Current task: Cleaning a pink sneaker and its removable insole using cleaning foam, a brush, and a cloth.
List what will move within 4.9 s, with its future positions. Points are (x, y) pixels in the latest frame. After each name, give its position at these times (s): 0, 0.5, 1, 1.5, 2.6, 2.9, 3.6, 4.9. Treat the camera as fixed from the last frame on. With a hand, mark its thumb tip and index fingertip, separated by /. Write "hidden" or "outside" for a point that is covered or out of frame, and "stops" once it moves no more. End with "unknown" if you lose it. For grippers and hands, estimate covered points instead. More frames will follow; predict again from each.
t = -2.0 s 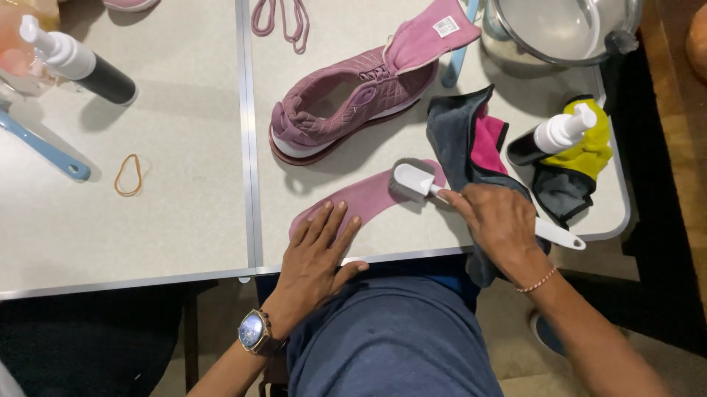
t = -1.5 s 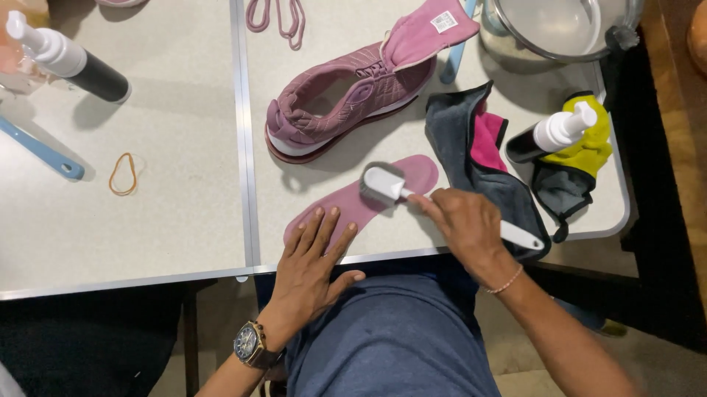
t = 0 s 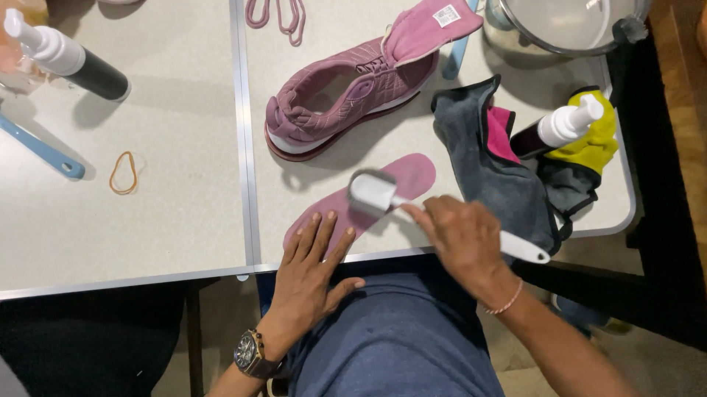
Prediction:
white long-handled scrub brush: (447, 221) (501, 217) (510, 210) (503, 206) (483, 192) (467, 203) (439, 220) (422, 215)
left hand: (363, 281)/(353, 230) (361, 282)/(351, 231) (359, 282)/(349, 232) (359, 283)/(349, 233) (357, 283)/(346, 234) (361, 294)/(343, 247) (352, 291)/(339, 253) (365, 281)/(356, 242)
right hand: (409, 209)/(443, 225) (460, 196)/(493, 224) (469, 194)/(500, 221) (461, 191)/(495, 218) (442, 180)/(476, 204) (429, 192)/(460, 217) (397, 209)/(431, 225) (383, 210)/(418, 219)

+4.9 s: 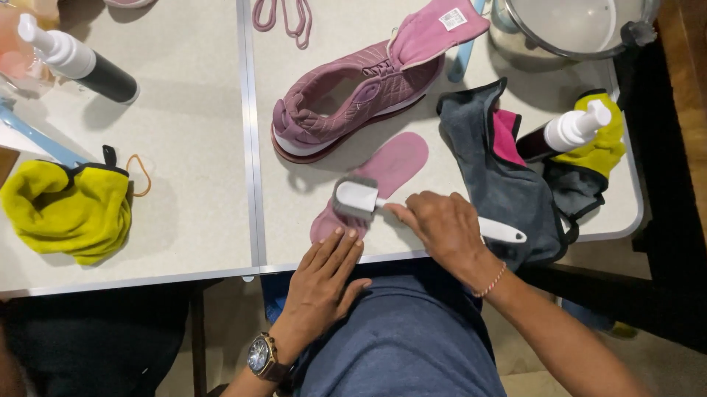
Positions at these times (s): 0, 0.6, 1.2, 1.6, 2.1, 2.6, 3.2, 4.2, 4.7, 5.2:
pink insole: (368, 190) (370, 184) (368, 186) (369, 187) (371, 188) (372, 186) (357, 209) (342, 223) (365, 210) (368, 211)
white long-handled scrub brush: (429, 215) (405, 230) (398, 209) (395, 214) (451, 192) (489, 185) (465, 217) (456, 245) (486, 214) (450, 228)
left hand: (371, 280)/(362, 241) (365, 286)/(347, 251) (359, 284)/(346, 250) (360, 284)/(348, 251) (358, 283)/(347, 251) (352, 275)/(348, 251) (305, 272)/(333, 260) (288, 240)/(280, 205) (294, 235)/(289, 209) (353, 281)/(342, 243)
right hand: (390, 209)/(425, 219) (358, 227)/(391, 232) (353, 208)/(387, 213) (355, 215)/(389, 219) (416, 184)/(448, 202) (447, 171)/(477, 196) (446, 216)/(448, 221) (433, 236)/(441, 238) (458, 196)/(471, 217) (408, 223)/(441, 233)

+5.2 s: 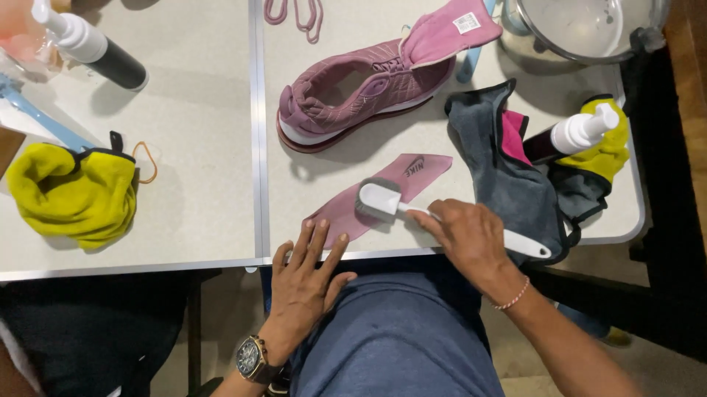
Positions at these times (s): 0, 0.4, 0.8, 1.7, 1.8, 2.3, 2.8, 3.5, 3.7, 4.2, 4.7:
pink insole: (372, 203) (371, 200) (372, 197) (374, 198) (373, 196) (374, 198) (364, 209) stops
white long-handled scrub brush: (454, 223) (483, 206) (446, 205) (428, 249) (434, 237) (454, 228) (475, 173) stops
black foam bottle with white pump: (567, 137) (567, 137) (567, 137) (567, 137) (567, 137) (567, 137) (567, 137) (574, 135) (582, 162) (446, 217) (438, 210)
left hand: (355, 272)/(346, 235) (354, 274)/(343, 235) (357, 273)/(348, 234) (341, 268)/(333, 241) (340, 267)/(333, 242) (341, 266)/(335, 243) (320, 241)/(305, 250) (405, 254)/(391, 215) stops
right hand: (412, 217)/(444, 228) (441, 189)/(476, 217) (404, 198)/(437, 215) (391, 237)/(417, 246) (398, 230)/(426, 242) (420, 210)/(449, 229) (454, 175)/(473, 146) (548, 132)/(600, 108) (540, 168)/(631, 120) (428, 228)/(435, 177) (421, 225)/(420, 176)

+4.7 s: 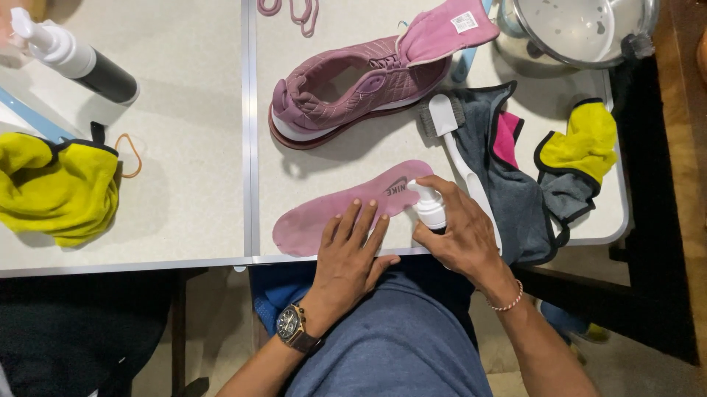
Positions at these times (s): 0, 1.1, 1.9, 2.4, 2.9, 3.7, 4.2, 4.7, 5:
white long-handled scrub brush: (465, 172) (465, 172) (465, 172) (473, 174) (483, 216) (492, 197) (469, 202) (455, 196) (462, 195)
black foam bottle with white pump: (433, 212) (600, 122) (569, 121) stops
right hand: (416, 226)/(416, 178) (586, 107)/(648, 95) (559, 116)/(611, 95) (472, 189)/(481, 158) (470, 218)/(471, 208) (469, 187)/(506, 215) (448, 194)/(487, 217) (437, 193)/(474, 211) (444, 189)/(481, 209)

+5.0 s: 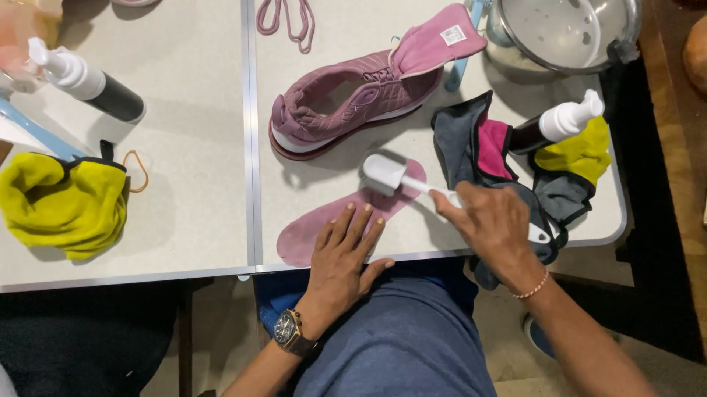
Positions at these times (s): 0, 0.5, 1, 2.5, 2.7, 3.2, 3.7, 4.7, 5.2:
pink insole: (351, 211) (350, 213) (353, 212) (357, 218) (357, 216) (355, 215) (355, 221) (356, 220) (365, 217)
white long-handled scrub brush: (454, 200) (445, 200) (479, 205) (502, 244) (493, 242) (507, 229) (517, 235) (488, 209) (491, 216)
left hand: (393, 263)/(382, 221) (394, 262)/(382, 220) (392, 263)/(383, 221) (392, 262)/(383, 222) (391, 262)/(383, 222) (393, 263)/(383, 223) (394, 263)/(384, 223) (392, 253)/(383, 218) (393, 183)/(393, 172)
right hand: (436, 195)/(473, 212) (427, 197)/(462, 215) (459, 204)/(492, 224) (479, 238)/(516, 261) (469, 242)/(508, 262) (481, 228)/(521, 250) (484, 228)/(523, 246) (474, 199)/(504, 230) (497, 211)/(487, 232)

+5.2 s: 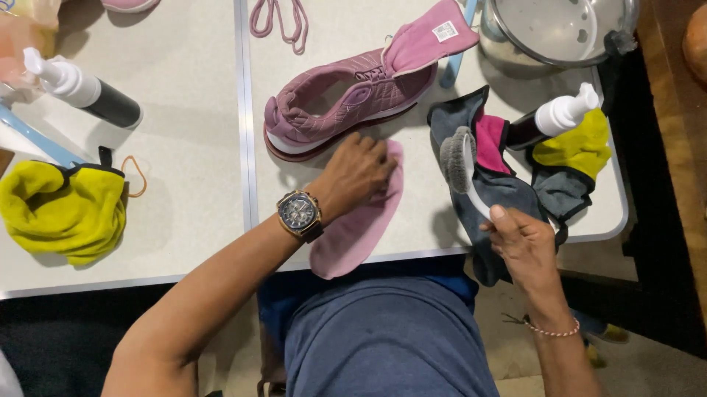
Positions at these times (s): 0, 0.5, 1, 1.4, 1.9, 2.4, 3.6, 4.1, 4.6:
pink insole: (360, 215) (344, 204) (349, 209) (352, 214) (358, 214) (352, 217) (349, 216) (350, 214) (350, 210)
white long-handled scrub brush: (486, 212) (447, 227) (432, 197) (429, 187) (434, 197) (428, 192) (398, 188) (391, 193) (429, 225)
left hand: (388, 180)/(388, 169) (311, 216)/(285, 230) (353, 270)/(337, 230) (350, 273)/(333, 235) (349, 275)/(334, 234) (349, 276)/(333, 233) (347, 278)/(329, 236) (345, 282)/(328, 238) (331, 275)/(308, 233)
right hand: (493, 206)/(483, 228) (437, 219)/(443, 224) (396, 196)/(425, 201) (389, 185)/(424, 188) (392, 199)/(424, 202) (381, 185)/(422, 198) (357, 189)/(390, 190) (367, 204)/(385, 197) (392, 228)/(422, 229)

